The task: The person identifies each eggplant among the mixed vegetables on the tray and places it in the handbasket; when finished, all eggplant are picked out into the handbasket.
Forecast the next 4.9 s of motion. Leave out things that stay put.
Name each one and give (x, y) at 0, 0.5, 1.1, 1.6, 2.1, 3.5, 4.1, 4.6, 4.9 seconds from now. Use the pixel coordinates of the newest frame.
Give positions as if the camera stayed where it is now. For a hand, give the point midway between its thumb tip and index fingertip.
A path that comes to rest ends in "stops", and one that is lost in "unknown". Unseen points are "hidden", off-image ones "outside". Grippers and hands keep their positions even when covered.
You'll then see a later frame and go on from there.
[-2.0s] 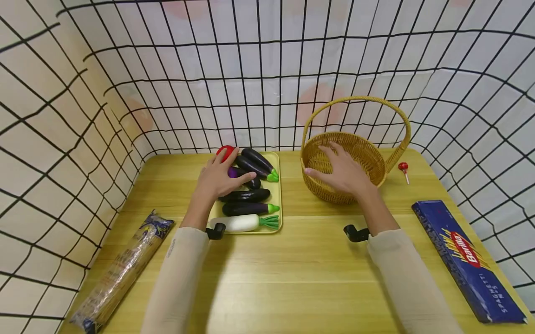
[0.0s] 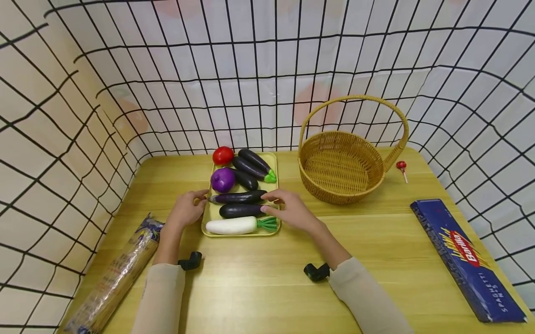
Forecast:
dark eggplant with green stem: (246, 212) (246, 211) (246, 210) (246, 207) (254, 198) (330, 161) (331, 156) stops
right hand: (266, 203) (259, 207) (258, 208) (259, 206) (269, 198) (342, 162) (343, 157) stops

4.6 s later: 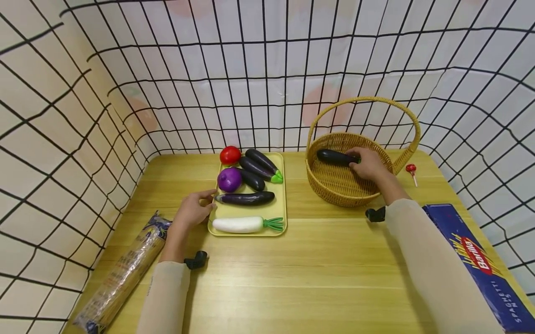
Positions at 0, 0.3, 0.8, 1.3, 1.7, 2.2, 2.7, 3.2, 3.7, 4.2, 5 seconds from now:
long eggplant with grayish stem: (246, 199) (246, 199) (246, 199) (246, 199) (246, 199) (246, 199) (246, 199) (246, 199) (245, 198) (248, 199) (293, 176)
right hand: (351, 158) (352, 155) (343, 161) (318, 169) (295, 179) (278, 191) (271, 194) (265, 197) (262, 198) (267, 196) (312, 179)

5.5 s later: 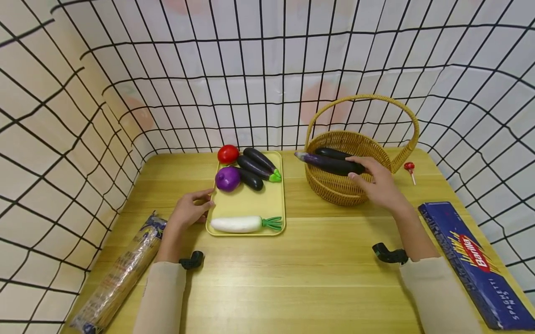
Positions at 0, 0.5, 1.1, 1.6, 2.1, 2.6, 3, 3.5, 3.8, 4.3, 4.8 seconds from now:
long eggplant with grayish stem: (331, 164) (345, 160) (340, 164) stops
right hand: (350, 167) (362, 162) (357, 164) (356, 165) (349, 163) (321, 165) (289, 171) (272, 179) (266, 182) (261, 180) (258, 178)

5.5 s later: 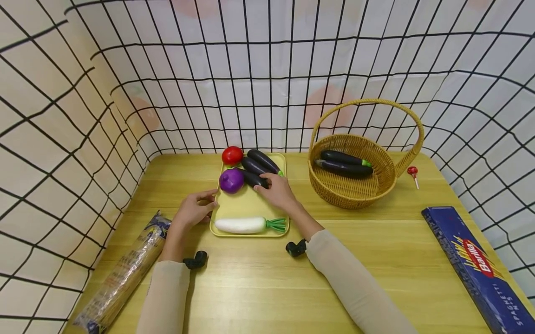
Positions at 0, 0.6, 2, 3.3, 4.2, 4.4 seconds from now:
dark eggplant with green stem: (253, 179) (254, 173) (335, 168) (345, 178) stops
right hand: (261, 181) (268, 178) (354, 171) (360, 177) (344, 165) (329, 165)

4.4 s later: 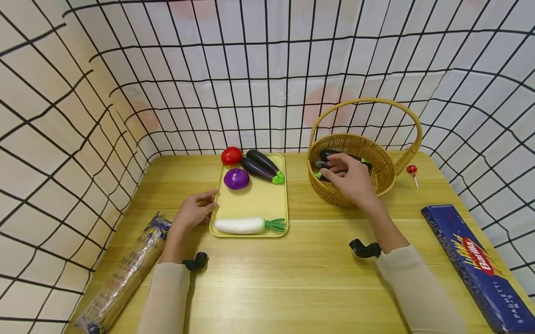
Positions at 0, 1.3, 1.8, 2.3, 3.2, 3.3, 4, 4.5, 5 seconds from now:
dark eggplant with green stem: (261, 171) (261, 171) (261, 171) (260, 171) (257, 172) (258, 172) (265, 169) (279, 165) (305, 162)
right hand: (328, 165) (278, 176) (274, 174) (271, 174) (266, 178) (267, 178) (278, 174) (293, 170) (318, 167)

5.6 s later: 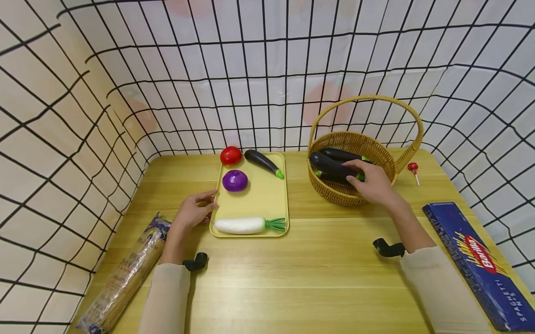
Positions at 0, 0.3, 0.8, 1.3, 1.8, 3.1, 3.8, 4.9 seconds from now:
dark eggplant with green stem: (335, 168) (341, 173) (344, 186) stops
right hand: (348, 172) (355, 177) (355, 184) (353, 184) (344, 176) (286, 171) (280, 169) (272, 164)

